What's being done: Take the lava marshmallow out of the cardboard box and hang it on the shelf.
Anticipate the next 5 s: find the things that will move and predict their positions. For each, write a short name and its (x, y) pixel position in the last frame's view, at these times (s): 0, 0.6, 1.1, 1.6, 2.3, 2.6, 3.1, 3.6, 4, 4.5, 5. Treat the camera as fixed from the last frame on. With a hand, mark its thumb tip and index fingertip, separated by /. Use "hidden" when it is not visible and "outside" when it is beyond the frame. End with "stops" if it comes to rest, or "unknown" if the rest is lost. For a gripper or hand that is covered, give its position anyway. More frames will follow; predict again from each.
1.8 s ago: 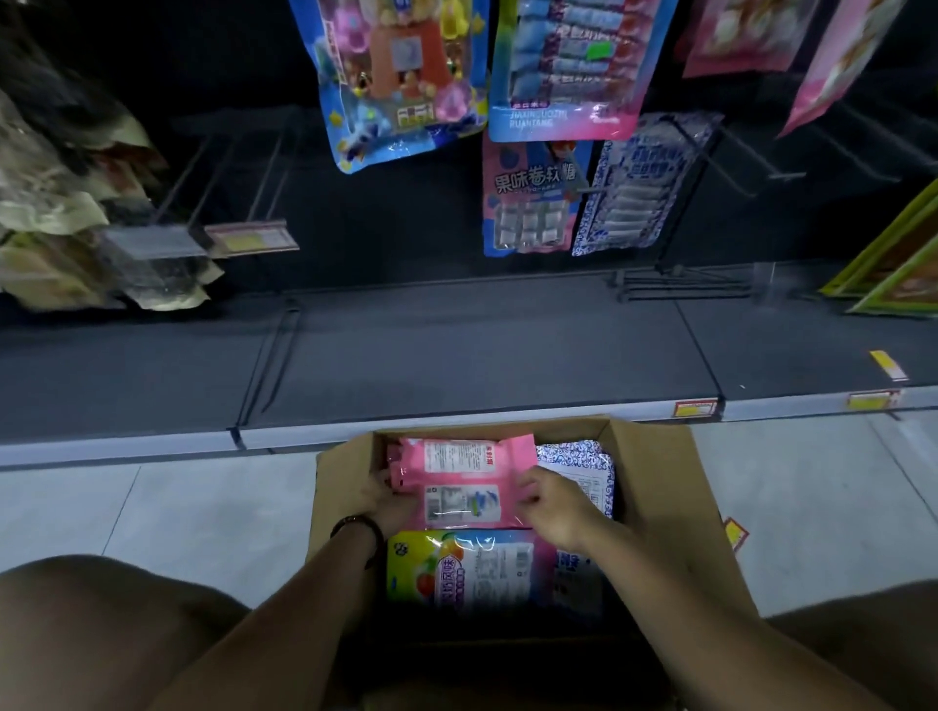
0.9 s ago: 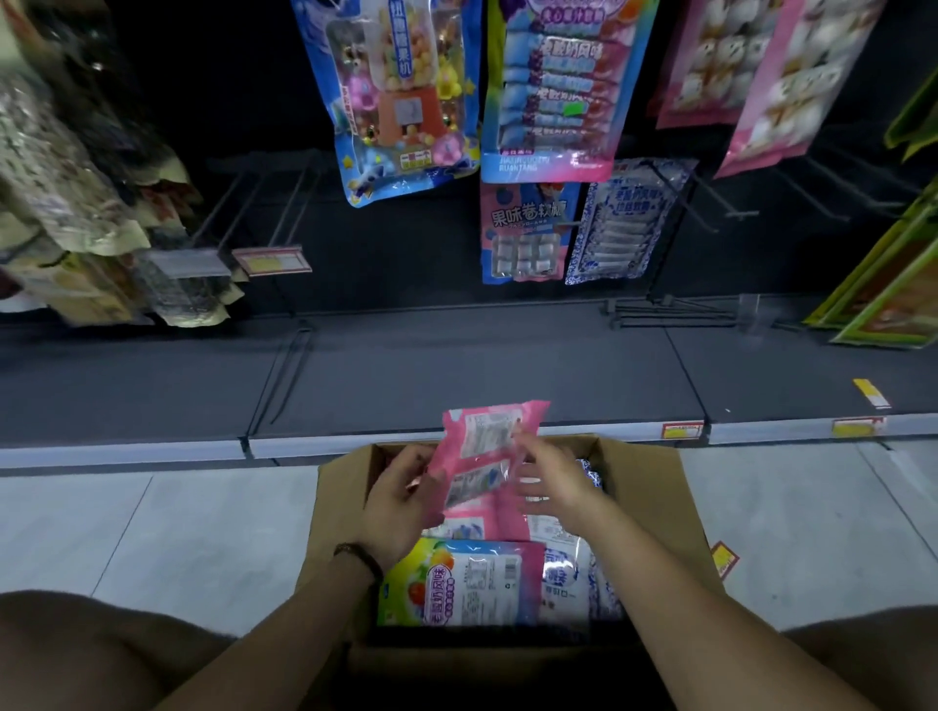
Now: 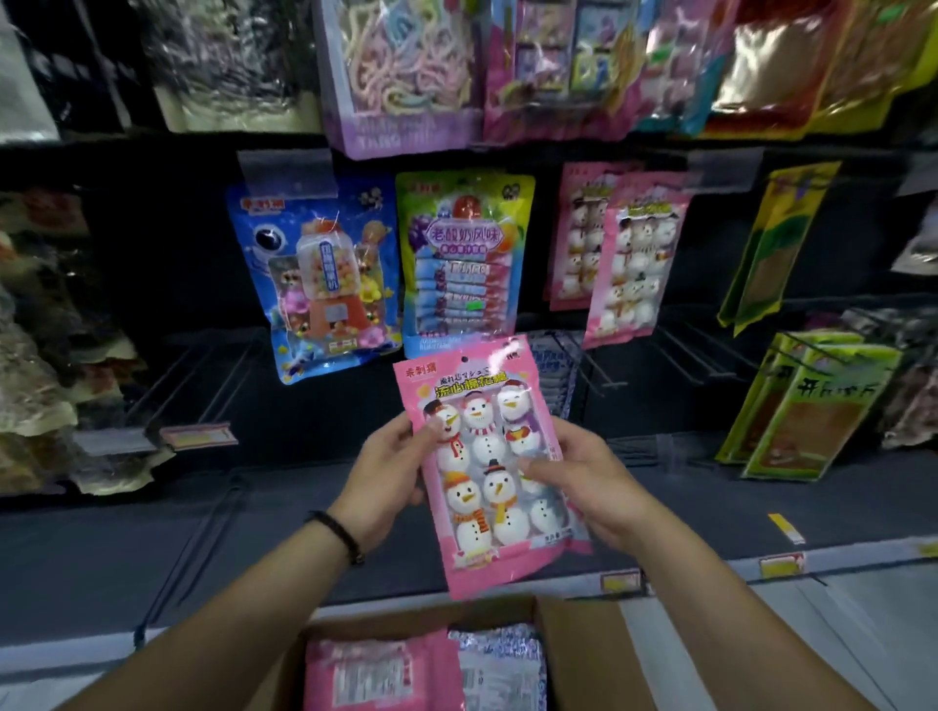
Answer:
pink snowman marshmallow pack: (484, 466) (576, 384) (650, 317) (636, 309) (636, 285) (635, 302) stops
pink snowman marshmallow pack: (381, 676) (381, 676) (381, 676) (381, 676) (381, 676) (381, 676) (381, 676) (381, 676) (360, 681) (391, 666) (394, 596)
left hand: (435, 423)/(447, 420) (547, 280)/(552, 299) (664, 205)/(643, 241) (650, 192)/(645, 209) (594, 239)/(585, 249) (540, 349)/(527, 364) (357, 624)/(356, 650) (323, 710)/(315, 696) outside (387, 667)/(376, 671) (370, 608)/(383, 615)
right hand: (514, 467)/(509, 429) (639, 361)/(663, 305) (725, 304)/(762, 261) (731, 282)/(760, 249) (631, 359)/(641, 327) (561, 404)/(562, 372) (439, 625)/(442, 595) (441, 703)/(438, 666) outside/(436, 692) outside/(447, 700) (436, 575)/(451, 559)

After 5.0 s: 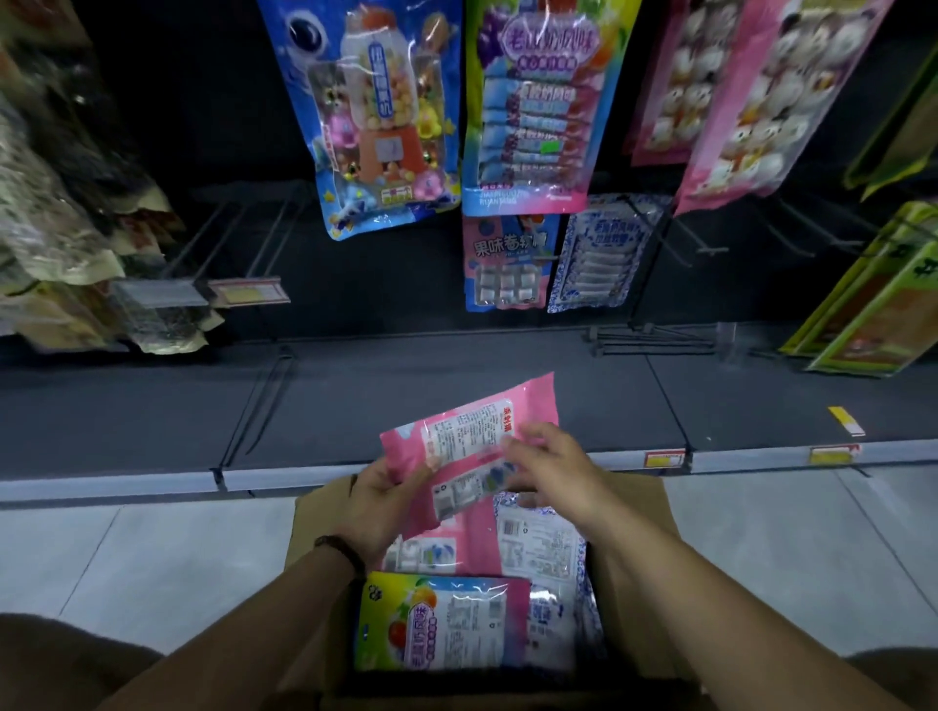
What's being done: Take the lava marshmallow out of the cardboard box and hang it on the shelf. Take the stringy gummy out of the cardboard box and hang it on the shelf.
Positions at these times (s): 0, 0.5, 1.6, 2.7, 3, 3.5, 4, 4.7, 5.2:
pink snowman marshmallow pack: (472, 450) (537, 368) (770, 197) (775, 118) (783, 104) stops
green and blue fruit gummy pack: (443, 623) (443, 623) (443, 623) (443, 623) (443, 623) (443, 623) (443, 623) (427, 612) (418, 626)
left hand: (437, 463)/(449, 469) (525, 407)/(509, 331) (798, 25)/(775, 70) outside/(772, 28) outside/(758, 25) (631, 197)/(612, 222) (426, 506)/(417, 517) (380, 592)/(372, 576) (357, 583)/(362, 590)
right hand: (500, 438)/(511, 425) (569, 357)/(561, 338) (855, 184)/(919, 118) (857, 144)/(873, 103) (803, 161)/(811, 121) (712, 249)/(708, 210) (524, 526)/(517, 509) (488, 613)/(469, 564) (493, 617)/(480, 610)

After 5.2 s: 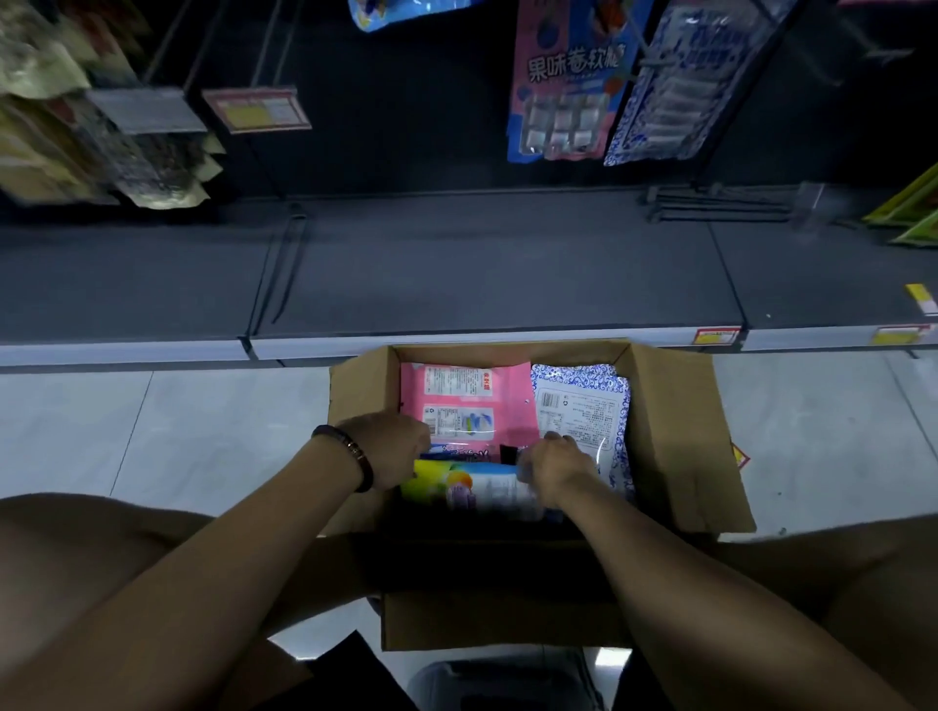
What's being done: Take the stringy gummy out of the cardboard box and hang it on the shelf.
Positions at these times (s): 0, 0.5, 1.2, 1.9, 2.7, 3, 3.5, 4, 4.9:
green and blue fruit gummy pack: (469, 487) (482, 366) (534, 303) outside outside outside outside outside outside
left hand: (411, 449)/(414, 455) (467, 348)/(471, 372) (487, 296)/(492, 267) outside outside outside outside (495, 239)/(497, 179) (430, 427)/(432, 389)
right hand: (536, 479)/(523, 473) (545, 352)/(534, 348) (589, 284)/(628, 135) outside outside outside outside (587, 234)/(585, 197) (508, 444)/(509, 449)

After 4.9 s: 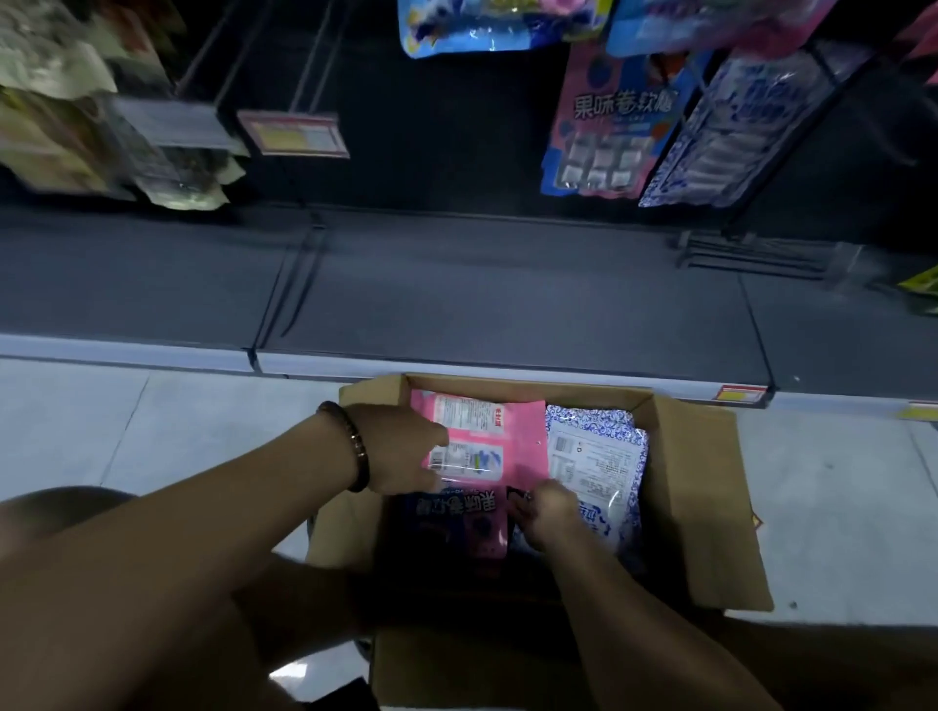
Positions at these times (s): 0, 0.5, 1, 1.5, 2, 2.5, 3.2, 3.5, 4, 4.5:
pink snowman marshmallow pack: (478, 441) (487, 434) (507, 384) (570, 352) (804, 200) outside outside outside outside outside
left hand: (443, 478)/(447, 433) (446, 470)/(440, 435) (476, 488)/(480, 377) (522, 358)/(539, 350) (781, 111)/(795, 95) outside outside outside outside (805, 245)/(743, 275)
right hand: (519, 490)/(518, 494) (532, 458)/(536, 457) (546, 406)/(535, 406) (614, 357)/(584, 360) (929, 197)/outside outside outside outside outside outside

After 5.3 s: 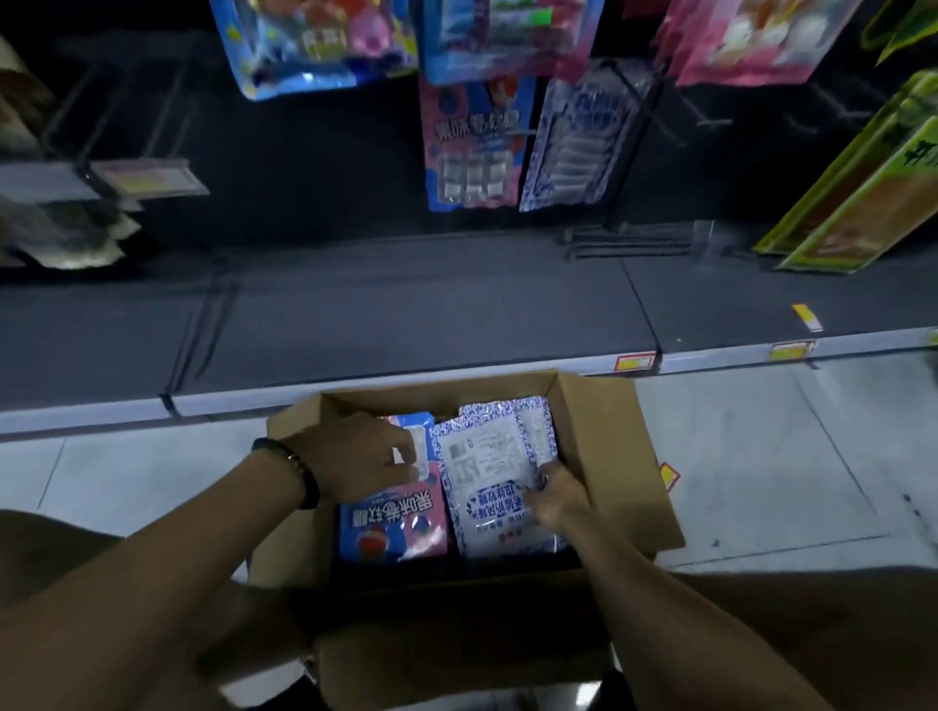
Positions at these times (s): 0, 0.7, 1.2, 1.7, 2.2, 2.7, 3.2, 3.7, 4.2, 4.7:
blue and white stringy gummy pack: (491, 484) (488, 476) (477, 413) (477, 336) (600, 285) (637, 254) (633, 241) (607, 187) (617, 168) (617, 168)
blue and white stringy gummy pack: (536, 422) (536, 422) (536, 422) (536, 422) (536, 422) (536, 422) (536, 422) (536, 422) (536, 422) (523, 475)
left hand: (421, 469)/(412, 464) (412, 486)/(410, 466) (450, 456)/(461, 377) (454, 299)/(418, 345) (596, 177)/(587, 195) (668, 122)/(600, 133) (649, 137)/(632, 154) (642, 90)/(578, 114) (526, 313)/(538, 312) (476, 495)/(472, 482)
right hand: (520, 497)/(539, 484) (495, 466)/(518, 454) (518, 373)/(498, 387) (553, 307)/(549, 280) (679, 136)/(649, 210) (733, 147)/(747, 187) (729, 154)/(717, 183) (675, 210)/(674, 227) (620, 269)/(617, 283) (566, 435)/(560, 429)

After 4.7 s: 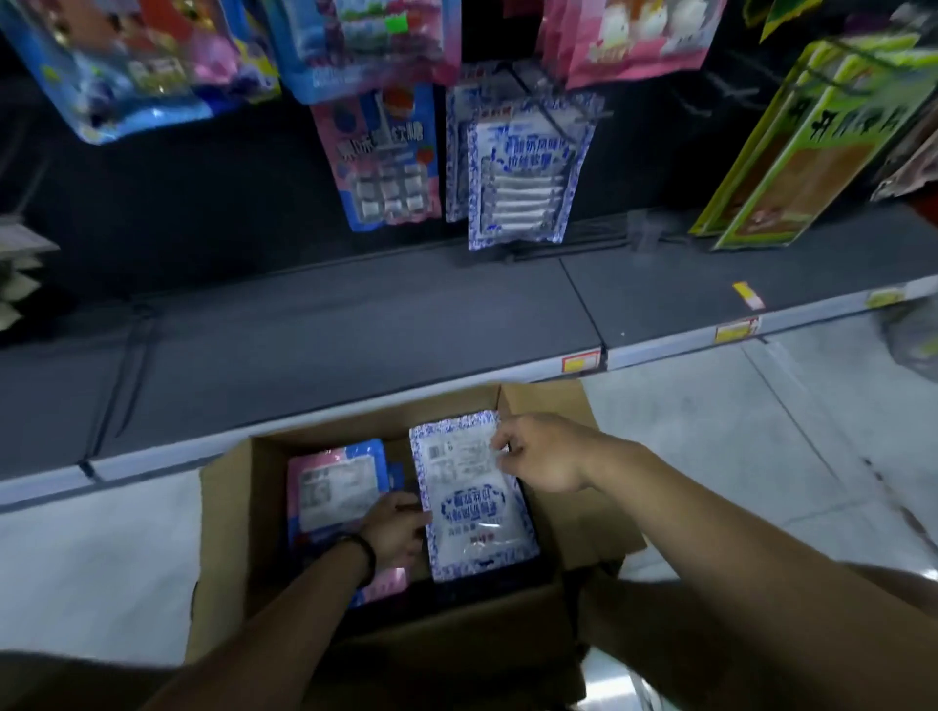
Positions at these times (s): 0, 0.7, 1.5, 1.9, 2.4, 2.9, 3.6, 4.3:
blue and white stringy gummy pack: (472, 495) (477, 492) (409, 399) (405, 324) (507, 317) (558, 295) (572, 238) (538, 187)
left hand: (424, 524)/(420, 510) (449, 510)/(450, 509) (338, 403)/(344, 413) (325, 328)/(335, 333) (392, 245)/(450, 252) (535, 180)/(532, 201) (555, 131)/(552, 145) (521, 97)/(523, 114)
right hand: (493, 455)/(492, 447) (492, 447)/(495, 460) (499, 419)/(449, 382) (507, 387)/(460, 321) (586, 203)/(588, 246) (647, 155)/(628, 223) (646, 121)/(652, 174) (591, 156)/(604, 146)

